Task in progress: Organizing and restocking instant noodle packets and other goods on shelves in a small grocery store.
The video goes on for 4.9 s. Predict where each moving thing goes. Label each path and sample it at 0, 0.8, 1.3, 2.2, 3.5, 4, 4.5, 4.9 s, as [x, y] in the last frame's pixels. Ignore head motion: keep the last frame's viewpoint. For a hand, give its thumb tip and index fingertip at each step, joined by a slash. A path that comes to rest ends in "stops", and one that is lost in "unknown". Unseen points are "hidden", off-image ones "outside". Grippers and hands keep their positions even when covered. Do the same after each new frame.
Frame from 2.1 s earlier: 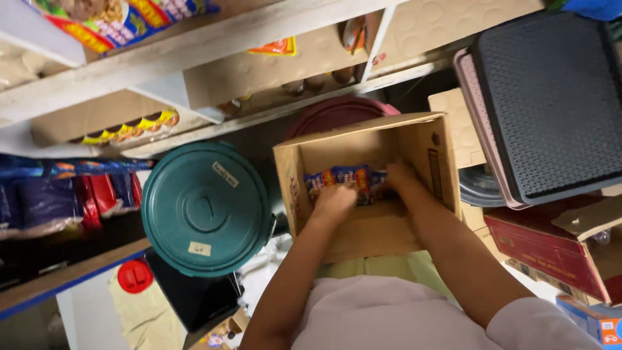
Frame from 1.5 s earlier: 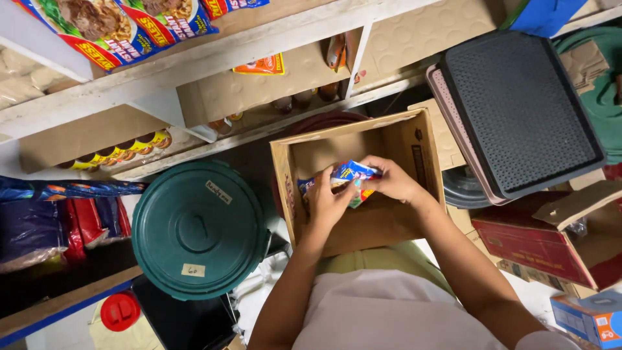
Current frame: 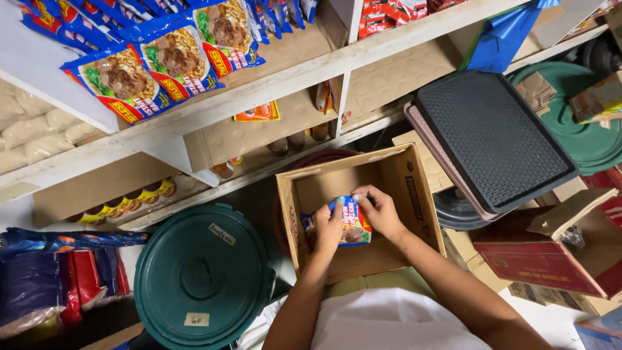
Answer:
blue instant noodle packet: [351, 222] [353, 214] [347, 214] [349, 220] [344, 148] [369, 157] [394, 116] [353, 143]
left hand: [342, 200]/[346, 203] [327, 192]/[348, 187] [334, 197]/[341, 207] [341, 199]/[343, 200] [352, 177]/[342, 160] [367, 194]/[362, 171] [301, 157]/[301, 133] [310, 147]/[327, 142]
right hand: [356, 198]/[354, 195] [367, 183]/[361, 190] [370, 180]/[362, 195] [351, 203]/[350, 203] [375, 172]/[370, 154] [376, 167]/[371, 154] [410, 127]/[406, 110] [407, 130]/[404, 119]

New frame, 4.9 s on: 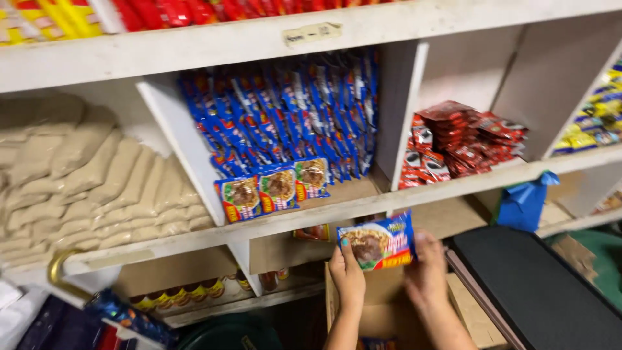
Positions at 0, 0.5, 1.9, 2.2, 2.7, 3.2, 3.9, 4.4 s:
blue instant noodle packet: [377, 244] [377, 256] [369, 255] [355, 238] [352, 236] [346, 233] [344, 235] [336, 205]
left hand: [346, 241]/[358, 242] [345, 237]/[345, 245] [371, 262]/[363, 248] [352, 248]/[347, 237] [349, 245]/[345, 232] [345, 243]/[341, 230] [340, 244]/[337, 232] [327, 212]/[319, 203]
right hand: [417, 239]/[415, 233] [417, 233]/[402, 240] [352, 216]/[369, 216] [402, 161]/[404, 174] [367, 202]/[363, 202] [358, 200]/[362, 207] [358, 205]/[358, 207] [351, 219]/[347, 207]

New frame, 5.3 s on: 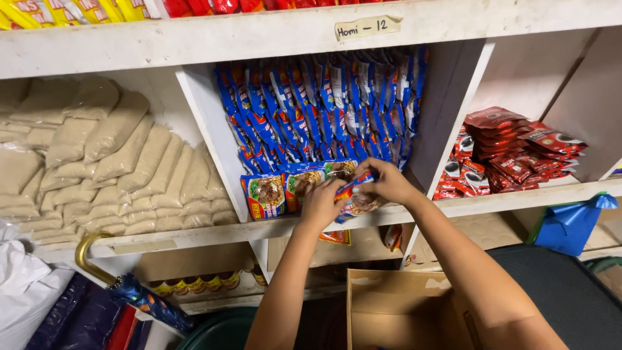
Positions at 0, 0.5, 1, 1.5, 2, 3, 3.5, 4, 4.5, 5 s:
blue instant noodle packet: [357, 194] [342, 180] [340, 183] [340, 185] [341, 182] hidden hidden hidden [333, 181] [333, 181]
blue instant noodle packet: [389, 321] [389, 321] [389, 321] [389, 321] [389, 321] [389, 321] [363, 318] [363, 293] [405, 293] [408, 306]
left hand: [347, 202]/[345, 186] [331, 190]/[324, 182] [326, 193]/[319, 187] [325, 193]/[321, 193] [329, 191]/[323, 194] [360, 300]/[353, 294] [342, 311]/[338, 308] [356, 316]/[350, 307] [391, 312]/[387, 306] [377, 303]/[388, 308]
right hand: [358, 190]/[358, 175] [352, 191]/[355, 175] [352, 193]/[356, 183] [352, 196]/[356, 186] [350, 196]/[356, 184] [366, 324]/[365, 318] [365, 342]/[364, 321] [367, 332]/[368, 323] [395, 306]/[395, 302] [400, 297]/[401, 297]

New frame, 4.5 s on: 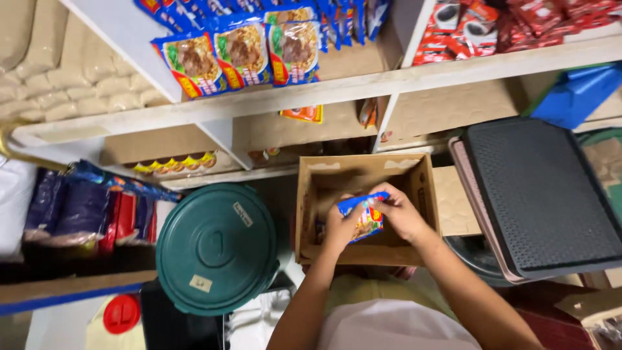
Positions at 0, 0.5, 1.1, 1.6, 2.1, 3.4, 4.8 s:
blue instant noodle packet: [363, 216] [367, 230] [365, 227] [357, 204] [386, 189] [357, 201] [382, 212]
left hand: [364, 208]/[361, 201] [352, 198]/[364, 202] [348, 197]/[362, 202] [358, 201]/[355, 194] [371, 207]/[374, 201] [348, 201]/[331, 190] [360, 212]/[336, 200]
right hand: [368, 204]/[369, 201] [375, 194]/[378, 193] [385, 187]/[378, 190] [374, 192]/[369, 190] [408, 178]/[396, 175] [382, 192]/[378, 204] [376, 211]/[373, 214]

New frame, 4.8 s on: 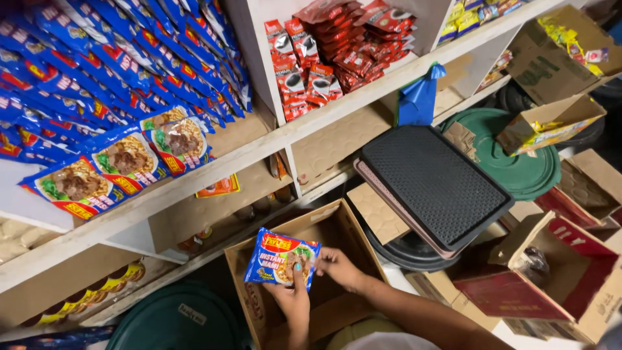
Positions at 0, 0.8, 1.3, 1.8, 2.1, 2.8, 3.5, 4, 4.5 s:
blue instant noodle packet: [283, 260] [278, 260] [278, 253] [301, 253] [311, 259] [299, 255] [307, 258] [312, 260] [313, 262]
left hand: [297, 267]/[272, 266] [294, 270]/[263, 265] [291, 263]/[269, 262] [301, 263]/[292, 257] [305, 268]/[299, 264] [288, 260]/[273, 258] [280, 270]/[285, 268] [279, 270]/[292, 268] [278, 268]/[291, 265]
right hand: [312, 260]/[311, 264] [309, 254]/[310, 258] [310, 241]/[305, 250] [305, 236]/[301, 236] [312, 233]/[309, 235] [319, 225]/[316, 226] [315, 219]/[316, 231] [319, 219]/[317, 226] [319, 229]/[314, 226]

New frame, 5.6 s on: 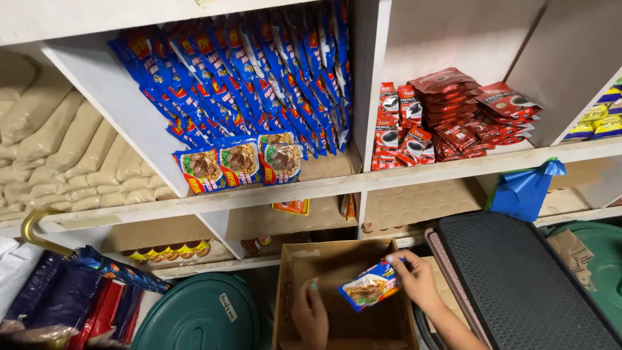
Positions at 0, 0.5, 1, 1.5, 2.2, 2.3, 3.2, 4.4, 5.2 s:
blue instant noodle packet: [371, 285] [365, 289] [348, 258] [359, 266] [358, 245] [368, 255] [363, 271] [366, 209] [339, 155]
left hand: [314, 286]/[313, 278] [368, 298]/[354, 285] [343, 259]/[341, 248] [353, 267]/[350, 255] [351, 249]/[351, 237] [358, 258]/[356, 242] [334, 252]/[344, 248] [351, 224]/[342, 207] [334, 170]/[320, 152]
right hand: [391, 258]/[388, 260] [375, 255]/[375, 258] [366, 268]/[362, 253] [377, 238]/[370, 235] [376, 249]/[372, 235] [378, 246]/[375, 234] [386, 237]/[373, 244] [372, 221]/[371, 208] [348, 165]/[349, 151]

